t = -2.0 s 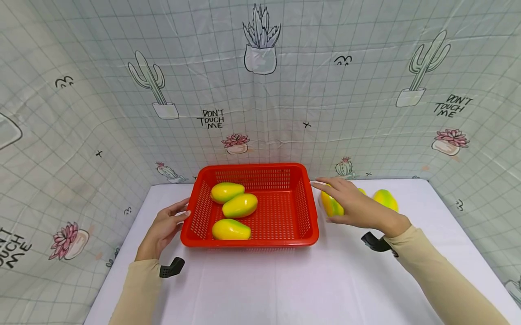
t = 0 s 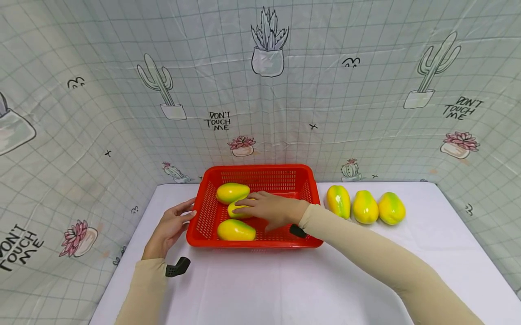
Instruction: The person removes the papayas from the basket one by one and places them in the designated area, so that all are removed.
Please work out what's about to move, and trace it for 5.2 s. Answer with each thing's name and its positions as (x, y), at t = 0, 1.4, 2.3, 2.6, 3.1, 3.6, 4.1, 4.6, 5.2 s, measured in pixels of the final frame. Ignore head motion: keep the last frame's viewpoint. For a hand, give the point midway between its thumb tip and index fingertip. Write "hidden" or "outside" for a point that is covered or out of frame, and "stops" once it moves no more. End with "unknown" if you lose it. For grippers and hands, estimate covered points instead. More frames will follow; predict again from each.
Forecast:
yellow-green papaya: (236, 231) (237, 232) (255, 226) (262, 219) (282, 208) (309, 202) (337, 211) (350, 227) (358, 237)
right hand: (251, 222) (238, 232) (255, 225) (260, 217) (282, 208) (313, 203) (342, 210) (355, 227) (361, 237)

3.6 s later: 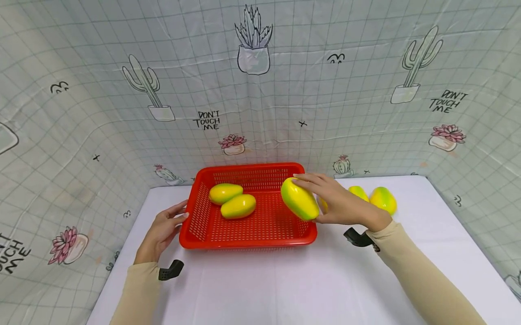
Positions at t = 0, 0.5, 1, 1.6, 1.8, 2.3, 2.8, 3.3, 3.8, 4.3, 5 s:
yellow-green papaya: (300, 199) (328, 207) (341, 222) (350, 233) (351, 235) (349, 239) (346, 238) (345, 237) (339, 239) (333, 240) (333, 240)
right hand: (304, 199) (332, 206) (346, 222) (353, 233) (353, 235) (351, 239) (347, 238) (345, 236) unknown

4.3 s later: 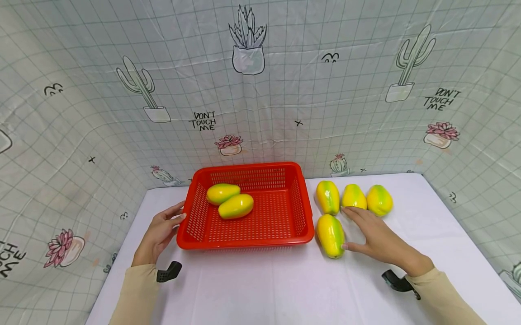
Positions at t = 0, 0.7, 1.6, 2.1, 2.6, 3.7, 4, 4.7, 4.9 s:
yellow-green papaya: (236, 206) (236, 206) (236, 206) (236, 206) (236, 206) (235, 208) (237, 208) (240, 214) (239, 216)
right hand: (343, 226) (321, 208) (275, 204) (254, 202) (242, 202) (237, 209) (238, 209) (245, 214) (243, 217)

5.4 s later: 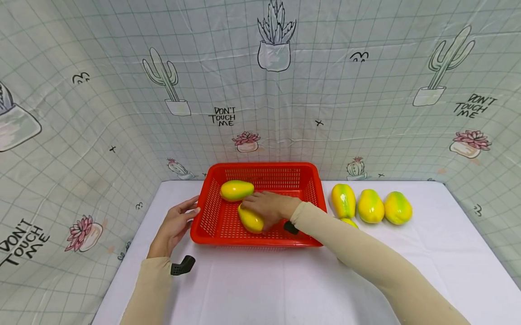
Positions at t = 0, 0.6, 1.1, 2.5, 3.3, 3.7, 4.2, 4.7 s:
yellow-green papaya: (252, 217) (257, 222) (271, 212) (341, 207) (367, 219) (376, 225) (386, 234) (387, 242)
right hand: (253, 220) (258, 224) (270, 217) (339, 209) (364, 222) (372, 227) (381, 236) (383, 245)

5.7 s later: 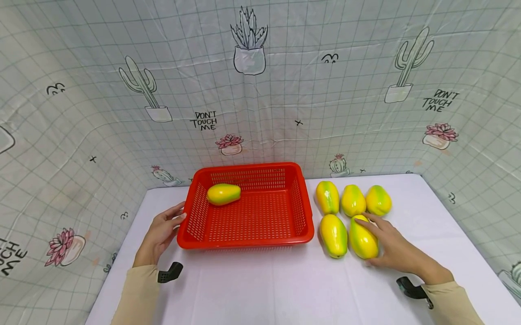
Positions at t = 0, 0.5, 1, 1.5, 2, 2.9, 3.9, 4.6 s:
right hand: (360, 242) (360, 239) (354, 226) (339, 216) (324, 210) (290, 200) (264, 197) (254, 198)

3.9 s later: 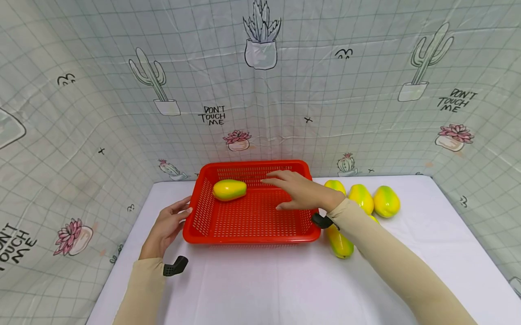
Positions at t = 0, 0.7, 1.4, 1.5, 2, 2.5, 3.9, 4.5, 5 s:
yellow-green papaya: (230, 190) (230, 190) (230, 190) (230, 190) (230, 190) (229, 190) (230, 192) (230, 195) (226, 200)
right hand: (271, 195) (260, 195) (248, 193) (246, 192) (241, 190) (233, 193) (234, 193) (233, 195) (232, 200)

